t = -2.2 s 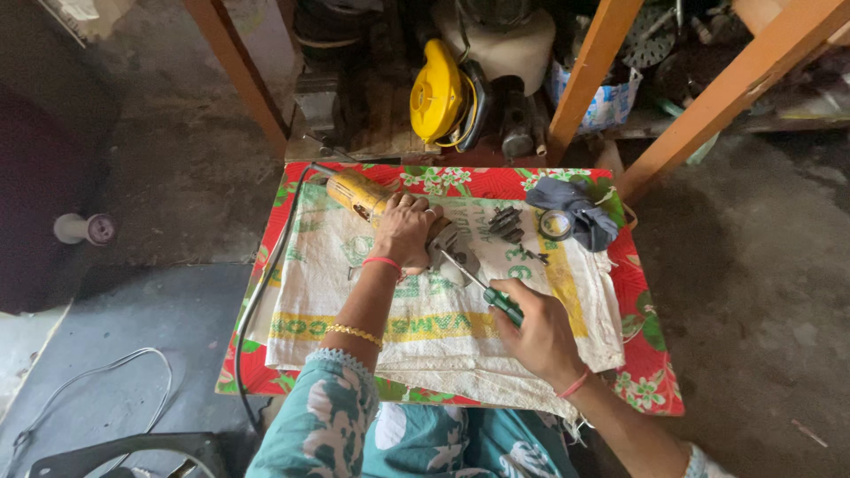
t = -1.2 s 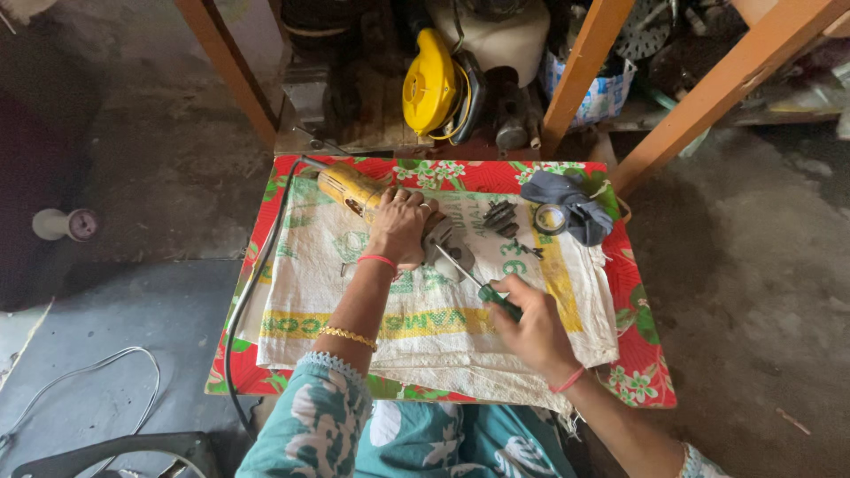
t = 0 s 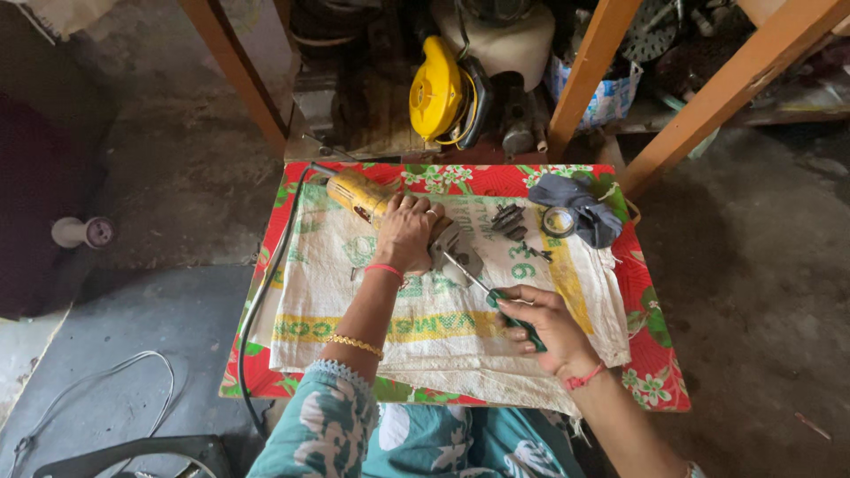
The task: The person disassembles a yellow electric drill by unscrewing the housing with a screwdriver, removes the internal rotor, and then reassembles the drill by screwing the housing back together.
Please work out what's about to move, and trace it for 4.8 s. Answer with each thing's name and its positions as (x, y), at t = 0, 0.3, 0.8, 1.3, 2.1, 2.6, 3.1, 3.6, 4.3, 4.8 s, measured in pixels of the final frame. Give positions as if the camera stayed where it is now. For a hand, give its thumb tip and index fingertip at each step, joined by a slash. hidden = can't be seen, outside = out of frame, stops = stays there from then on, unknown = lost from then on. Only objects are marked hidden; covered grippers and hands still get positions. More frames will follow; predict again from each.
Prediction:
right hand: (506, 304)/(498, 298) (495, 314)/(494, 291) (496, 310)/(496, 302) (508, 302)/(503, 297) (496, 303)/(496, 299) (498, 301)/(502, 292) (506, 298)/(501, 308) (503, 308)/(499, 282) (525, 300)/(508, 291) (502, 310)/(498, 290)

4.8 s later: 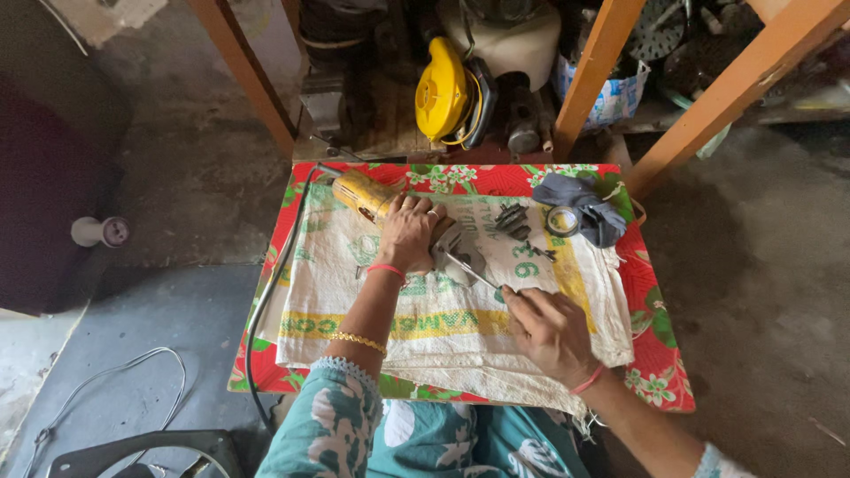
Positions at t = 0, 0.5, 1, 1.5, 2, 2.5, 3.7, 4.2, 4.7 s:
green-handled screwdriver: (502, 291) (505, 287) (498, 295) (504, 289) (509, 281) (503, 258) (486, 253) stops
left hand: (427, 252)/(440, 212) (432, 249)/(442, 212) (426, 252)/(441, 215) (424, 256)/(443, 212) (428, 257)/(444, 213) (426, 261)/(439, 213) (431, 270)/(440, 255) (432, 276)/(438, 254) (439, 270)/(435, 256)
right hand: (507, 309)/(503, 289) (511, 295)/(514, 294) (504, 296)/(507, 313) (501, 303)/(519, 291) (512, 295)/(528, 288) (499, 268)/(511, 256) (487, 265)/(500, 256) stops

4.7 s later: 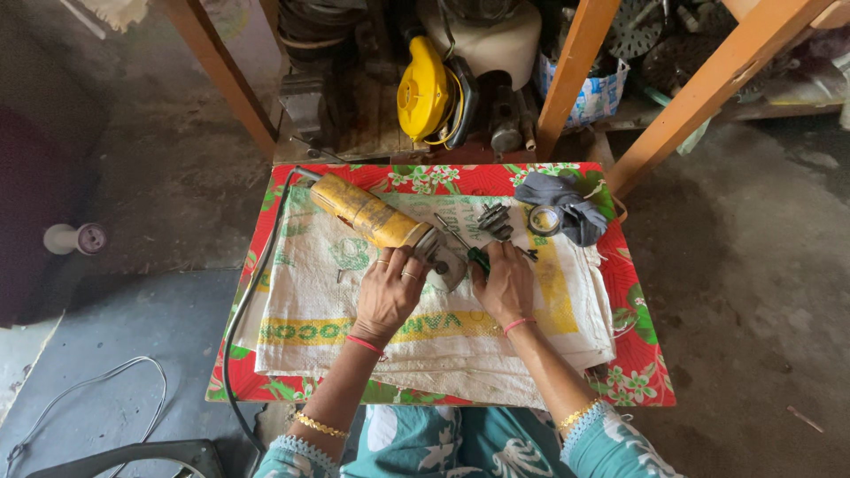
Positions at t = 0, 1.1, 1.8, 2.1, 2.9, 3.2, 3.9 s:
green-handled screwdriver: (473, 252) (472, 251) (460, 241) (460, 241) hidden hidden hidden
left hand: (425, 271)/(420, 256) (417, 286)/(423, 257) (352, 275)/(348, 263) (358, 271)/(353, 271) (372, 276)/(365, 260) (417, 284)/(393, 250) (409, 237)/(361, 208)
right hand: (474, 264)/(487, 254) (474, 264)/(489, 255) (453, 279)/(465, 247) (438, 291)/(456, 246) (449, 266)/(464, 242) (454, 261)/(465, 244) (451, 268)/(458, 241)

